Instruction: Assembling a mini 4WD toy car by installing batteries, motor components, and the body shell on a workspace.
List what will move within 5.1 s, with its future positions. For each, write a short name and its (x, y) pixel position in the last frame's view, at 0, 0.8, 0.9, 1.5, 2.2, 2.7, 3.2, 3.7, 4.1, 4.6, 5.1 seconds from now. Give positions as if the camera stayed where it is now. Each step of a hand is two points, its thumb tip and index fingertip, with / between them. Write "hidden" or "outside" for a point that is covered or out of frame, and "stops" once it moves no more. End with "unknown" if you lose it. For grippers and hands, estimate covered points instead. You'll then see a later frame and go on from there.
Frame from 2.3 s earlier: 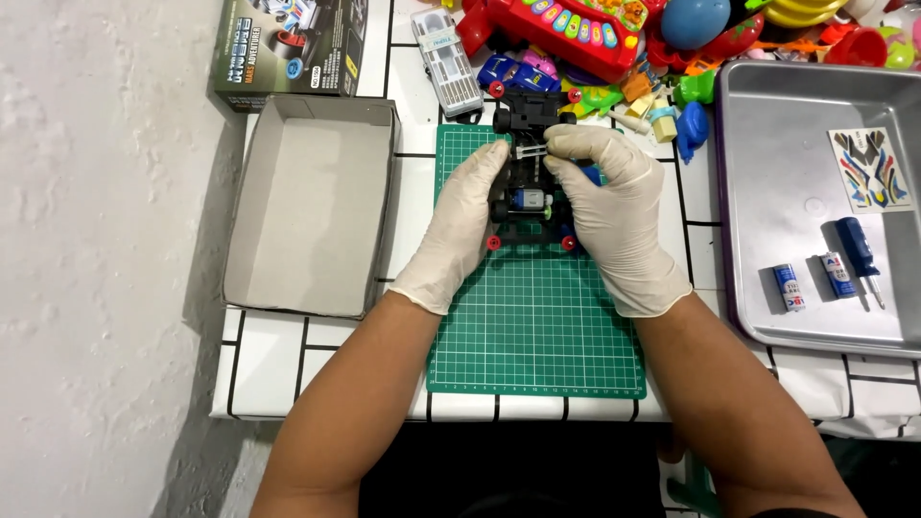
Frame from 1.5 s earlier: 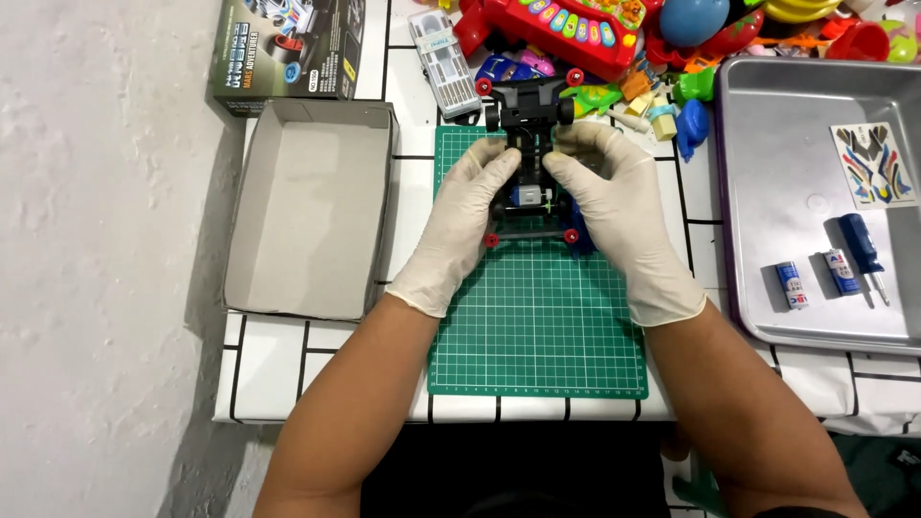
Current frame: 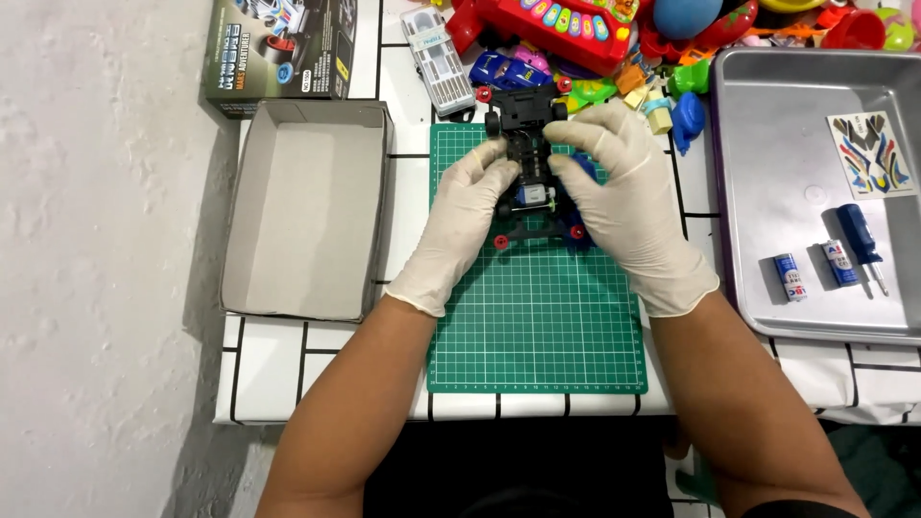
black toy car chassis with red rollers: (531, 165) (537, 173) (535, 173) (486, 131) (476, 123) (498, 137) (516, 148) (521, 159) (530, 165) stops
blue toy car body shell: (578, 216) (578, 216) (578, 216) (578, 216) (570, 219) (571, 238) (630, 205) (515, 139) (492, 149) stops
left hand: (522, 159)/(525, 135) (531, 179)/(529, 129) (527, 179)/(528, 128) (478, 144)/(471, 110) (453, 133)/(454, 109) (473, 143)/(478, 118) (480, 149)/(490, 128) (494, 146)/(520, 126) (504, 152)/(526, 127) stops
right hand: (552, 153)/(550, 127) (540, 160)/(534, 145) (539, 160)/(535, 143) (600, 117)/(585, 106) (567, 247)/(586, 167) (586, 269)/(582, 208) (703, 216)/(658, 185) (599, 200)/(597, 107) (569, 219)/(554, 146) (558, 217)/(547, 149) (557, 216)/(547, 150)

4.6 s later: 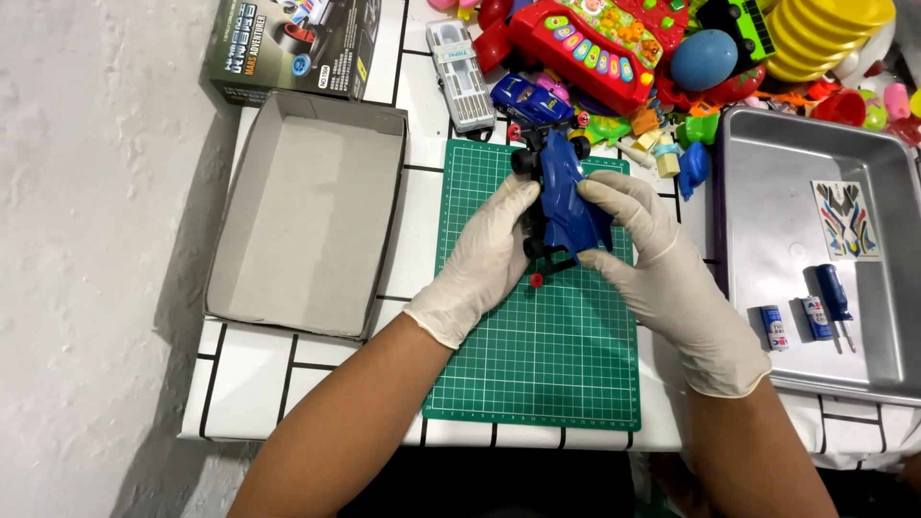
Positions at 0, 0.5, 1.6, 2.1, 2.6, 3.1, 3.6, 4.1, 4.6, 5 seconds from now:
black toy car chassis with red rollers: (554, 200) (553, 201) (543, 201) (545, 200) (545, 196) (542, 196) (571, 197) (572, 189) (493, 148) (492, 150)
blue toy car body shell: (567, 197) (564, 199) (552, 200) (552, 197) (553, 195) (552, 194) (588, 195) (586, 194) (508, 146) (503, 148)
left hand: (534, 184)/(555, 156) (533, 185)/(553, 156) (531, 180)/(549, 168) (549, 193)/(554, 168) (541, 181)/(563, 172) (568, 203)/(563, 187) (599, 231)/(589, 198) (598, 236)/(585, 181) (531, 150)/(517, 134) (521, 144)/(501, 122)
right hand: (579, 255)/(578, 189) (575, 254)/(577, 190) (570, 243)/(570, 203) (570, 239)/(568, 198) (573, 230)/(570, 194) (566, 234)/(567, 194) (567, 254)/(600, 172) (563, 251)/(592, 176) (573, 208)/(571, 177) (545, 176)/(539, 155)

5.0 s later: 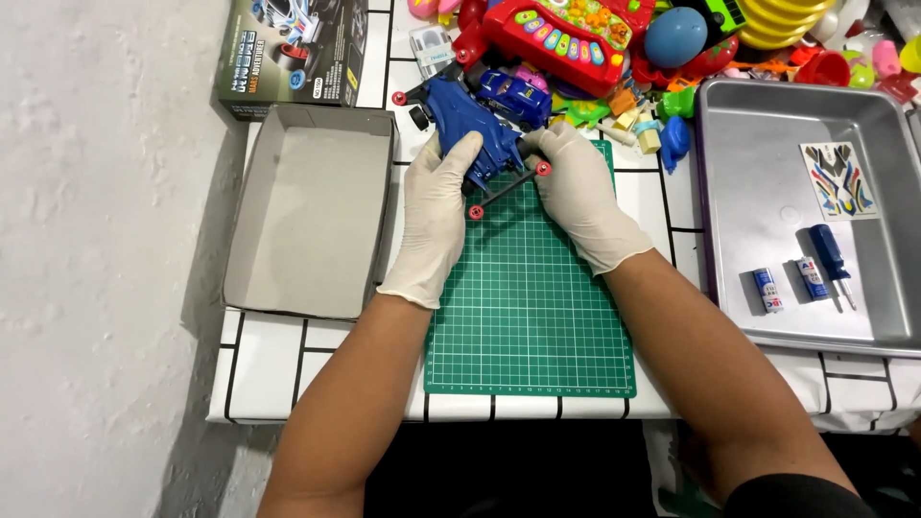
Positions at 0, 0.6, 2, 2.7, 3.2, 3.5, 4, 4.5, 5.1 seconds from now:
black toy car chassis with red rollers: (469, 135) (466, 138) (473, 150) (473, 157) (475, 157) (475, 156) (479, 155) (479, 155) (488, 153)
blue toy car body shell: (471, 128) (467, 131) (474, 145) (474, 151) (476, 152) (477, 150) (481, 150) (482, 150) (490, 147)
left hand: (493, 126)/(476, 109) (482, 125)/(472, 121) (486, 132)/(478, 137) (495, 136)/(486, 147) (489, 136)/(486, 150) (492, 134)/(487, 148) (495, 135)/(490, 150) (494, 133)/(490, 147) (505, 141)/(498, 141)
right hand: (530, 160)/(523, 141) (506, 201)/(504, 190) (515, 188)/(509, 162) (525, 170)/(501, 151) (513, 180)/(507, 159) (509, 178)/(509, 163) (513, 178)/(513, 166) (509, 178)/(513, 165) (554, 171)/(561, 129)

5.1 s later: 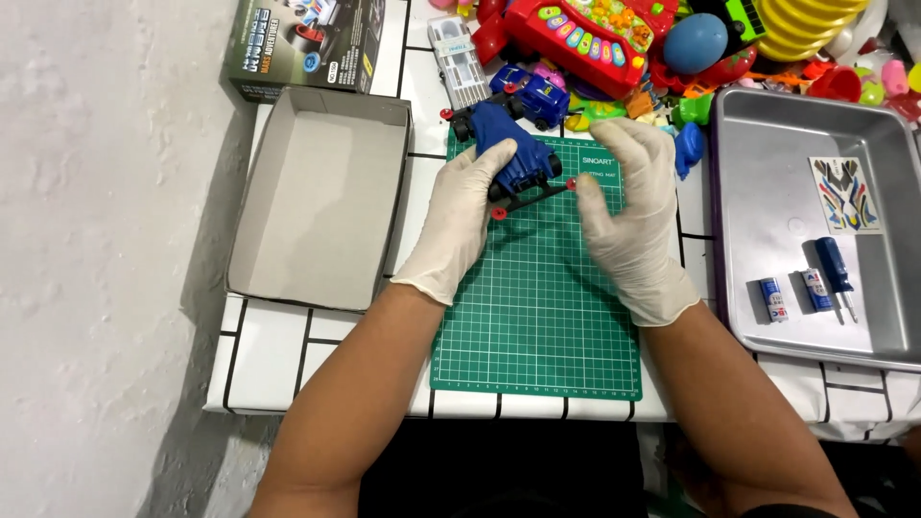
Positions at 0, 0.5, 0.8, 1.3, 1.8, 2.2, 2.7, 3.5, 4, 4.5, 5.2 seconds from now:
black toy car chassis with red rollers: (505, 150) (524, 179) (530, 200) (526, 206) (530, 206) (530, 201) (501, 182) (329, 188) (534, 233) stops
blue toy car body shell: (508, 144) (525, 172) (531, 195) (529, 202) (531, 203) (531, 200) (501, 180) (326, 189) (536, 232) stops
shallow grey cardboard box: (322, 199) (322, 199) (322, 199) (322, 199) (322, 199) (322, 199) (322, 199) (322, 199) (323, 204) (353, 212) (547, 244)
left hand: (524, 138)/(515, 138) (550, 180)/(517, 161) (558, 208)/(529, 190) (550, 220)/(517, 192) (538, 290)/(512, 200) (514, 274)/(502, 210) (464, 259)/(459, 193) (306, 260)/(288, 186) (262, 215)/(226, 152) (267, 216)/(282, 214) (467, 255)/(471, 240)
right hand: (576, 171)/(587, 129) (543, 232)/(555, 175) (540, 256)/(558, 201) (542, 267)/(559, 213) (542, 294)/(570, 209) (540, 281)/(565, 214) (505, 272)/(530, 200) (324, 260)/(356, 195) (373, 213)/(417, 201) (421, 227)/(429, 235) (617, 273)/(607, 269)

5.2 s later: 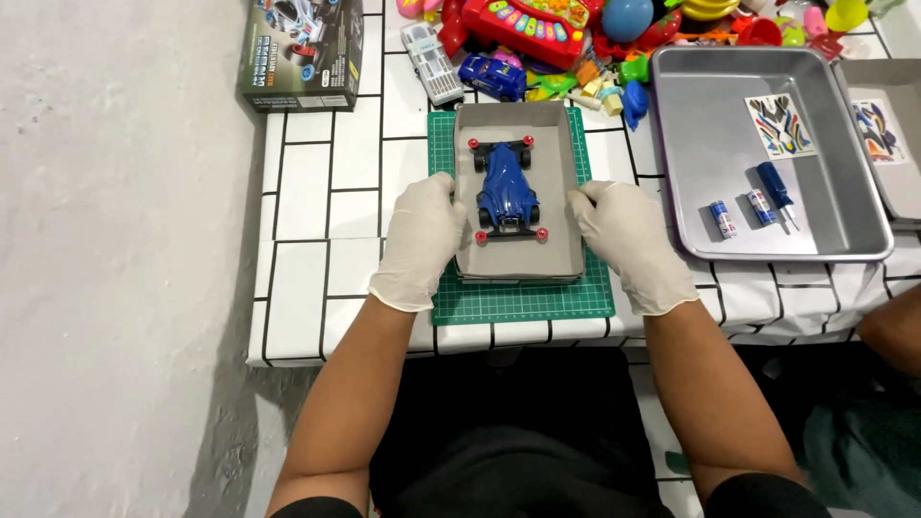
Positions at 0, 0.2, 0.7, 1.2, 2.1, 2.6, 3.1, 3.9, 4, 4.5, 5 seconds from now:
colorful sticker sheet: (779, 125) (779, 125) (779, 125) (779, 125) (779, 125) (779, 125) (768, 141) (567, 204) (550, 203) (531, 211) (534, 213)
left hand: (449, 207)/(453, 197) (456, 207)/(451, 192) (510, 299)/(445, 218) (493, 290)/(461, 229) (743, 122)/(757, 72) (767, 92)/(772, 43) (761, 99)/(764, 65) (561, 169)/(546, 160) (541, 172)/(526, 168) (524, 181)/(513, 171) (472, 177)/(450, 167)
right hand: (580, 208)/(574, 210) (576, 197)/(578, 203) (562, 293)/(591, 228) (572, 287)/(585, 240) (782, 155)/(809, 121) (755, 153)/(798, 121) (747, 171)/(782, 142) (605, 167)/(599, 179) (579, 174)/(572, 184) (568, 207)/(571, 202) (567, 206)/(586, 231)

